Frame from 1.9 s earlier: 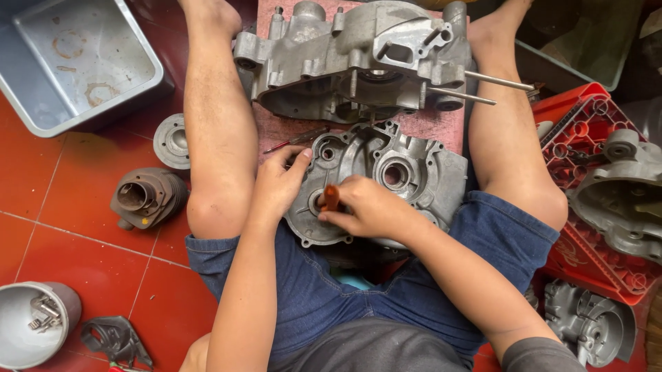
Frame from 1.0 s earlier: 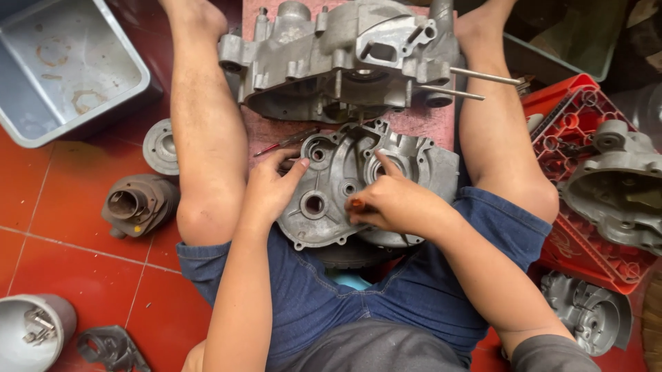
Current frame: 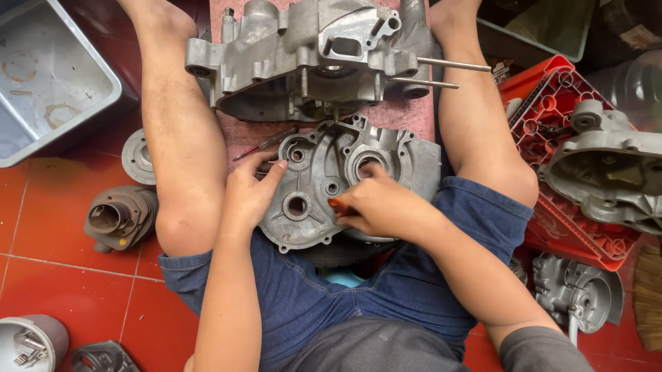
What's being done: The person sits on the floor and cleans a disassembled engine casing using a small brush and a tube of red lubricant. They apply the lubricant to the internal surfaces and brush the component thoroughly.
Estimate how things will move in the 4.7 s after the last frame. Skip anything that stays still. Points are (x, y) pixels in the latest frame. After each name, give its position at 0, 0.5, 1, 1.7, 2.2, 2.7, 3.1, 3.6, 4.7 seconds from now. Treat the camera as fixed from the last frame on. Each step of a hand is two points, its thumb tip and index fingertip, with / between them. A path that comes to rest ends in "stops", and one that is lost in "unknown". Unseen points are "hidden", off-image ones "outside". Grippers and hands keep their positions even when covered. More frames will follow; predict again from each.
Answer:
small orange-handled brush: (338, 205) (328, 200) (333, 183) (338, 173) (340, 168) (344, 163) (346, 193) (338, 193) (342, 196)
left hand: (283, 162)/(279, 155) (288, 163)/(283, 154) (279, 159)/(278, 155) (277, 159)/(277, 155) (276, 157)/(276, 154) (285, 170)/(277, 150) (308, 179)/(313, 174) (314, 176)/(317, 176) (322, 182)/(325, 181)
right hand: (340, 223)/(347, 216) (321, 200)/(315, 190) (315, 184)/(313, 173) (325, 170)/(329, 160) (320, 180)/(322, 174) (336, 168)/(334, 158) (334, 178)/(334, 178) (335, 175)/(338, 171) (335, 177)/(335, 176)

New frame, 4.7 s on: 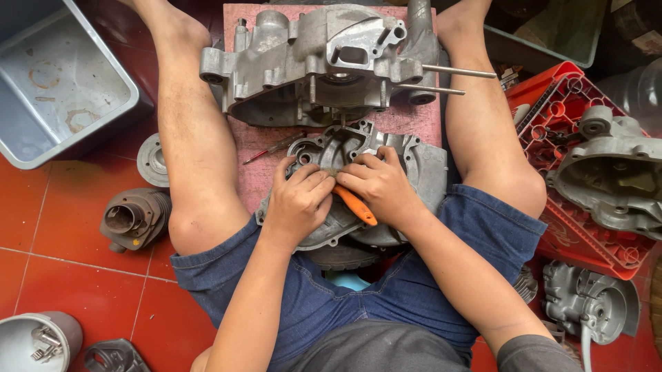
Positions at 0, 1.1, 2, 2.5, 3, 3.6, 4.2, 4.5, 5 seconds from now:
small orange-handled brush: (349, 198) (355, 167) (311, 236) (316, 200) (316, 213) (331, 181) (330, 193) (330, 206) (357, 195)
left hand: (330, 185)/(332, 184) (226, 154)/(229, 146) (264, 155)/(265, 149) (263, 155)/(264, 149) (264, 155)/(265, 149) (278, 157)/(277, 150) stops
right hand: (343, 180)/(342, 180) (346, 173)/(348, 165) (299, 254)/(302, 237) (307, 214)/(308, 199) (308, 232)/(310, 217) (326, 189)/(327, 183) (322, 202)/(324, 197) (322, 215)/(322, 208) (337, 199)/(341, 198)

